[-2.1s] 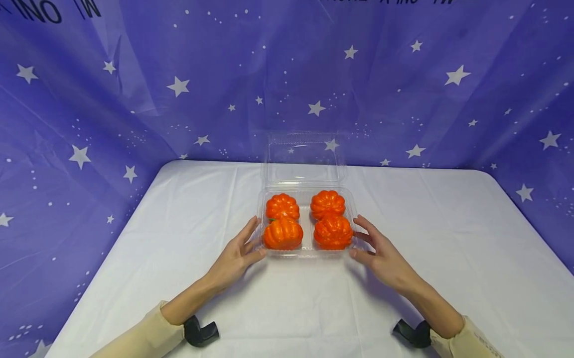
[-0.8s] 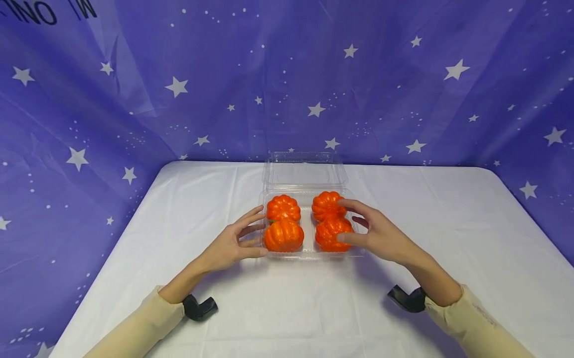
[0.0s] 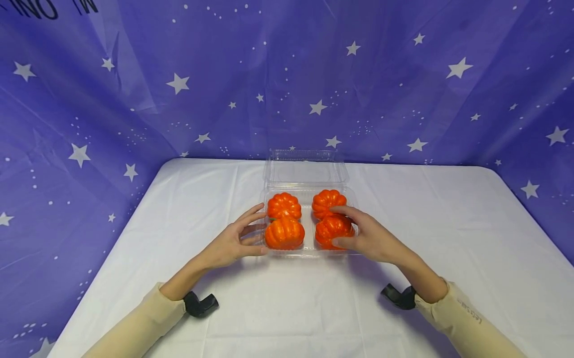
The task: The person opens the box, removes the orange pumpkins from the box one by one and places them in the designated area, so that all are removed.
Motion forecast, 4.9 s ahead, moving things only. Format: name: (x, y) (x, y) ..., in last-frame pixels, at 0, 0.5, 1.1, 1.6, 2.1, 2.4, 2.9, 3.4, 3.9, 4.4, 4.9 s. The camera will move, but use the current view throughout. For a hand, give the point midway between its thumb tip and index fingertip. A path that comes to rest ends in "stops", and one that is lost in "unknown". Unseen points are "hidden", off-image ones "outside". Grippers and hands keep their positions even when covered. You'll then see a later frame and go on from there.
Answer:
small orange pumpkin: (335, 233) (334, 233) (334, 233) (333, 231) (333, 225) (337, 223) (346, 222) (356, 224) (367, 223) (377, 224) (387, 223)
right hand: (330, 227) (335, 229) (335, 230) (335, 226) (337, 218) (342, 218) (350, 215) (360, 221) (370, 227) (382, 227) (390, 223)

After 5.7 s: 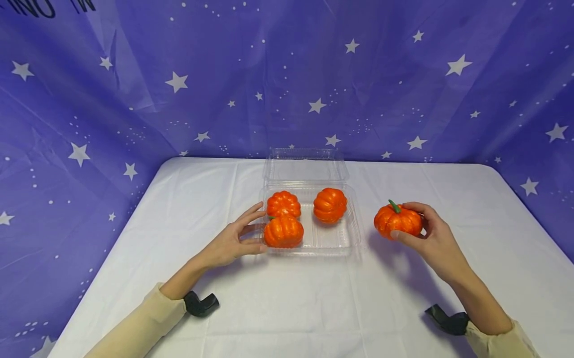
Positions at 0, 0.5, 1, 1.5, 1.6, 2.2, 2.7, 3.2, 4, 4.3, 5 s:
small orange pumpkin: (398, 222) (397, 212) (390, 211) stops
right hand: (397, 219) (399, 208) (392, 210) (393, 214) (393, 214) (393, 214) (393, 212) (394, 207) (352, 203) (341, 198) (325, 195)

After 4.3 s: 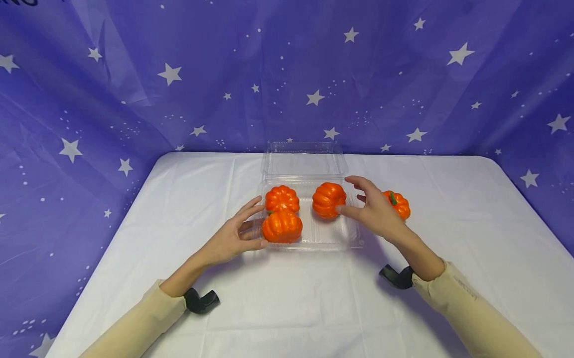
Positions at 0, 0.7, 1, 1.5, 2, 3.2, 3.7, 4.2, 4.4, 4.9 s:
small orange pumpkin: (329, 200) (329, 200) (329, 201) (329, 201) (329, 199) (331, 198) (338, 200) (347, 202) (349, 202) (358, 207)
right hand: (340, 193) (323, 190) (325, 192) (326, 195) (328, 194) (329, 195) (337, 197) (347, 200) (349, 202) (358, 208)

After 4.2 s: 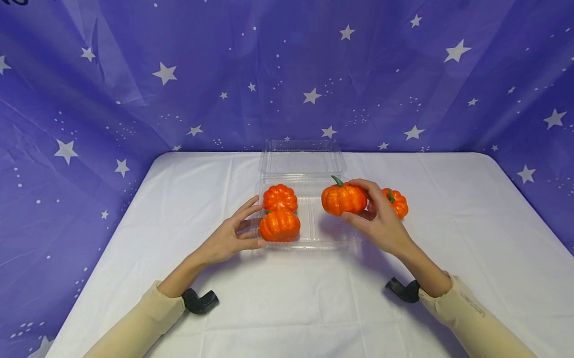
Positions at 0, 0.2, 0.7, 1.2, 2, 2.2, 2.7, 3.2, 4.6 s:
small orange pumpkin: (344, 200) (347, 200) (356, 206) (371, 202) (397, 203) (408, 198) (426, 197) (434, 201) (427, 209)
right hand: (344, 199) (346, 200) (356, 206) (371, 202) (398, 201) (409, 199) (428, 195) (435, 197) (430, 206)

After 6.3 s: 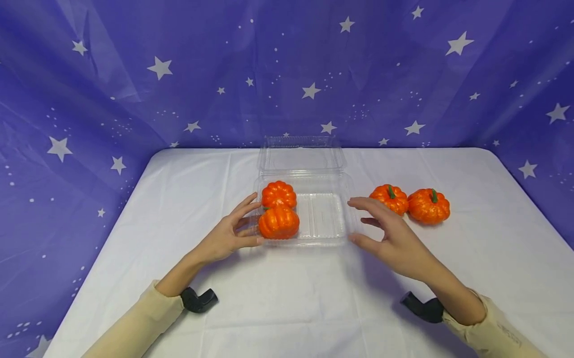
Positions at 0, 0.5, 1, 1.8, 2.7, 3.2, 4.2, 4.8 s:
small orange pumpkin: (279, 223) (279, 223) (279, 222) (280, 223) (289, 214) (301, 211) (322, 214) (341, 224)
right hand: (348, 221) (299, 213) (270, 216) (274, 218) (288, 215) (300, 210) (323, 213) (340, 224)

